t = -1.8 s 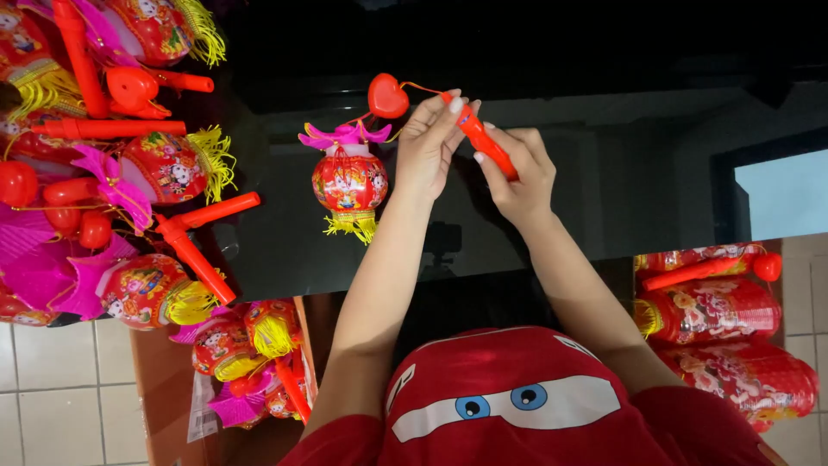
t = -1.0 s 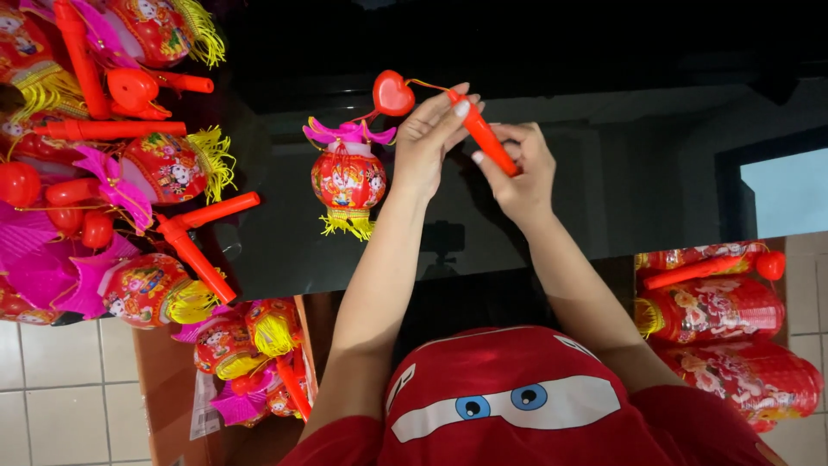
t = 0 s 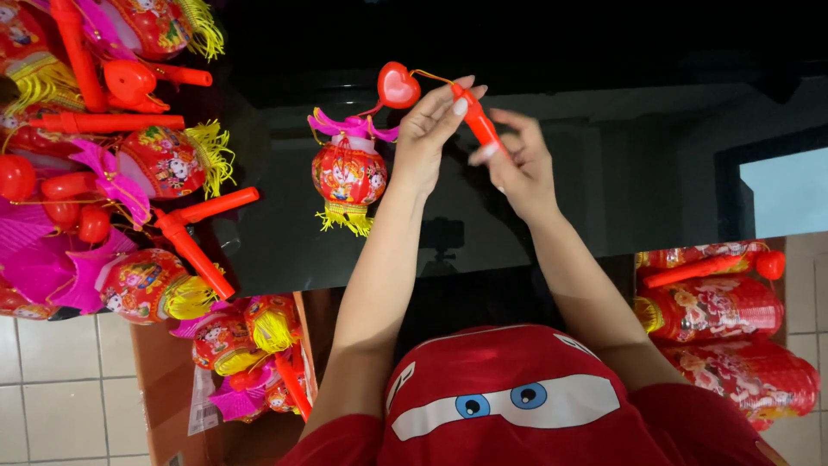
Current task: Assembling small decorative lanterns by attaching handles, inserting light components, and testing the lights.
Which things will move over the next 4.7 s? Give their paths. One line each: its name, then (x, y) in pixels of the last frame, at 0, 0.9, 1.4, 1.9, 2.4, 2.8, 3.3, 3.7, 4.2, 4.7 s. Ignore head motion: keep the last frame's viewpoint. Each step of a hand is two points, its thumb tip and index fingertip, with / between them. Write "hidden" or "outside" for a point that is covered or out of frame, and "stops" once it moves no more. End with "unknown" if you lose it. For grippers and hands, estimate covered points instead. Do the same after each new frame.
red lantern with pink roof: (349, 172) (349, 172) (349, 172) (369, 133) (414, 129) (417, 131) (417, 143) (416, 142) (419, 140) (425, 147)
red handle tube: (485, 129) (485, 135) (500, 131) (501, 135) (516, 134) (515, 139) (522, 149) (506, 151) (509, 147) (515, 145)
left hand: (466, 106)/(470, 83) (468, 109)/(471, 83) (492, 152)/(475, 116) (400, 174)/(345, 98) (402, 136)/(408, 115) (401, 145)/(408, 115) (426, 202)/(405, 128) (427, 189)/(406, 122) (423, 179)/(411, 107) (426, 192)/(419, 118)
right hand: (485, 148)/(492, 115) (463, 162)/(490, 121) (485, 148)/(502, 122) (503, 141)/(486, 139) (527, 129)/(499, 156) (527, 124)/(497, 158) (536, 153)/(505, 146) (523, 145)/(486, 136) (520, 136)/(487, 151) (530, 133)/(494, 156)

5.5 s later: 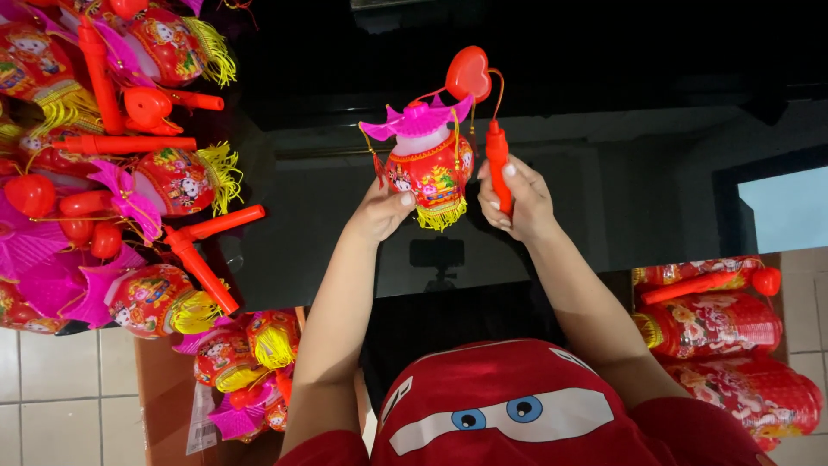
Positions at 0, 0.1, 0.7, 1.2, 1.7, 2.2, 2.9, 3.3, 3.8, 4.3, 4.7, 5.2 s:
red lantern with pink roof: (427, 166) (427, 164) (427, 164) (424, 163) (422, 160) (391, 174) (346, 174) stops
red handle tube: (499, 171) (499, 171) (505, 166) (504, 166) (503, 167) (499, 179) (514, 199) (506, 202) (515, 191) stops
left hand: (421, 197)/(431, 150) (418, 195)/(429, 150) (418, 198)/(427, 151) (416, 194)/(425, 148) (413, 179)/(429, 142) (414, 172)/(374, 179) (493, 189)/(492, 165) (478, 183)/(485, 164) (465, 172)/(473, 158) (457, 171)/(466, 157) (452, 171)/(461, 157) (450, 171)/(461, 158)
right hand: (506, 163)/(480, 175) (506, 163)/(480, 170) (512, 158)/(486, 172) (511, 160)/(485, 173) (510, 160)/(485, 175) (497, 193)/(492, 153) (519, 214)/(515, 185) (529, 206)/(505, 214) (533, 204)/(533, 185) (544, 203)/(534, 188) (526, 205)/(538, 187) (528, 212)/(542, 186)

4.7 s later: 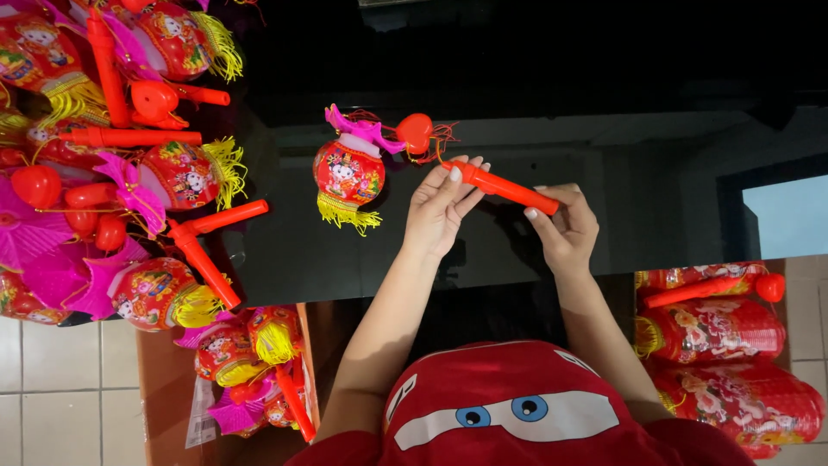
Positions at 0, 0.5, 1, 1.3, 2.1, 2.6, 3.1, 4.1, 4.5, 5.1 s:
red handle tube: (512, 192) (514, 194) (512, 195) (510, 197) (460, 240) (476, 170) (579, 144) (501, 243) (582, 229) (540, 188)
blue and white battery: hidden hidden hidden hidden (450, 187) (454, 208) (446, 200) (447, 202) (449, 200) (454, 210)
left hand: (455, 171)/(465, 157) (454, 171)/(465, 158) (456, 171)/(465, 157) (455, 171)/(466, 159) (431, 159)/(451, 156) (458, 166)/(480, 165) (441, 160)/(463, 160) stops
right hand: (529, 206)/(541, 189) (531, 213)/(546, 188) (521, 211)/(531, 192) (520, 212)/(521, 199) (478, 254)/(462, 262) (477, 162)/(481, 154) (597, 123)/(595, 110) (501, 237)/(500, 229) (560, 212)/(568, 199) (526, 175)/(545, 143)

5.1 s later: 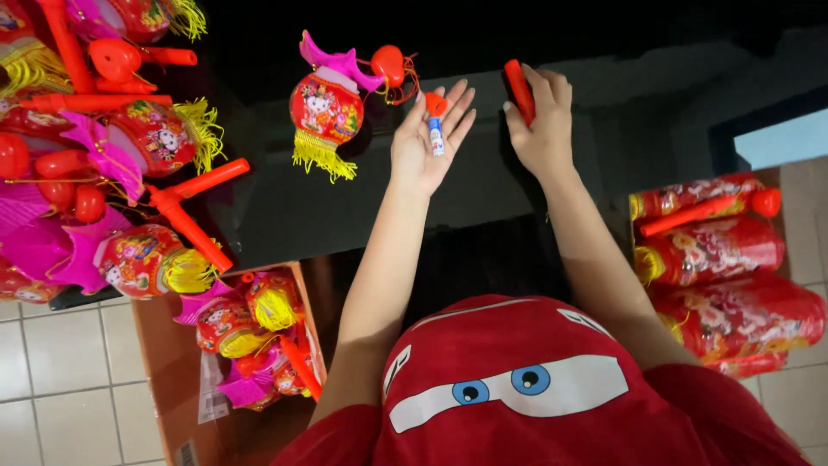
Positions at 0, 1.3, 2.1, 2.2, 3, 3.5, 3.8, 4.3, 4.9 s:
red handle tube: (520, 91) outside outside outside outside outside outside outside outside
blue and white battery: (436, 136) (407, 37) (420, 12) (418, 5) stops
left hand: (423, 93)/(442, 93) (376, 4)/outside outside/(376, 2) outside outside outside outside stops
right hand: (509, 105)/(525, 67) (411, 41)/(423, 13) (405, 8)/outside outside outside (416, 20)/outside (418, 21)/outside (410, 32)/(427, 6) (417, 7)/(413, 23)

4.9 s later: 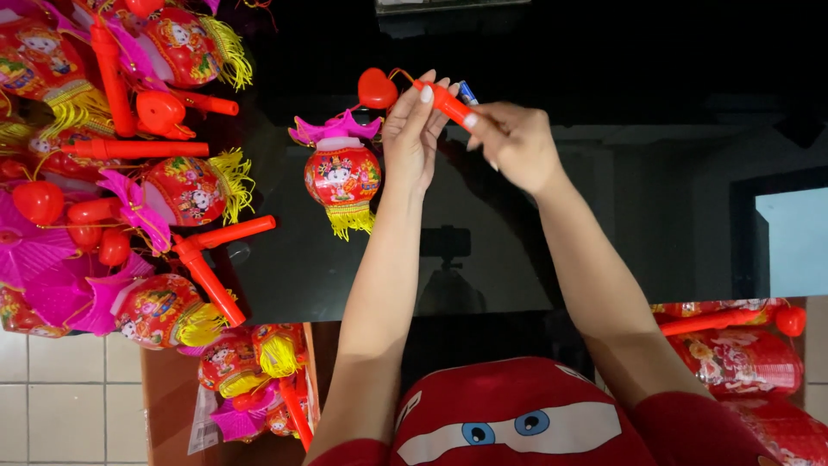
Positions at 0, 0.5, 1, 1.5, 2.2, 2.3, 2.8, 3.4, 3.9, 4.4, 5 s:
red lantern with pink roof: (342, 173) (342, 173) (342, 173) (342, 173) (342, 173) (342, 173) (342, 173) (342, 173) (340, 197) outside (264, 433)
red handle tube: (461, 113) (469, 119) (471, 123) (474, 119) (477, 117) (477, 117) (469, 120) (478, 97) (419, 157) (271, 429) (278, 411)
left hand: (428, 95)/(432, 73) (439, 98)/(439, 79) (434, 98)/(435, 79) (428, 95)/(431, 77) (426, 95)/(428, 78) (425, 95)/(427, 77) (428, 97)/(428, 77) (449, 132)/(439, 109) (388, 191)/(309, 158) outside/(176, 449) (224, 442)/(172, 451)
right hand: (469, 114)/(462, 121) (475, 118)/(468, 118) (463, 126)/(471, 94) (463, 137)/(473, 97) (470, 118)/(473, 90) (463, 131)/(469, 98) (454, 140)/(463, 104) (481, 113)/(480, 94) (422, 159)/(413, 149) (267, 438)/(232, 409) (295, 436)/(278, 412)

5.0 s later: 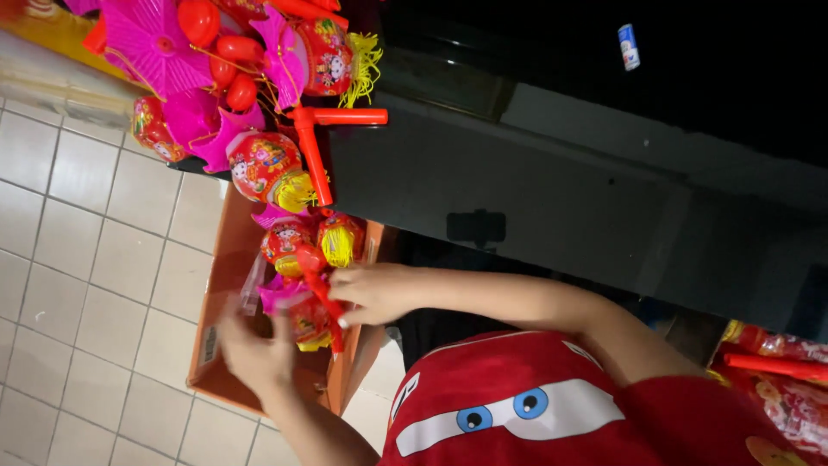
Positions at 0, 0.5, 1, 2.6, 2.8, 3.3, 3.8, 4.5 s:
red lantern with pink roof and handle: (321, 58) (321, 58) (284, 1) outside outside outside (720, 58) (718, 76)
left hand: (280, 304)/(234, 295) (351, 109)/(329, 2) (323, 44)/outside outside outside (685, 49)/(747, 15) (614, 77)/(643, 11) (638, 31)/(646, 26)
right hand: (341, 323)/(328, 300) (568, 77)/(578, 52) (595, 73)/(627, 39) (637, 55)/outside (775, 19)/outside (779, 15)/outside outside (827, 19)/outside

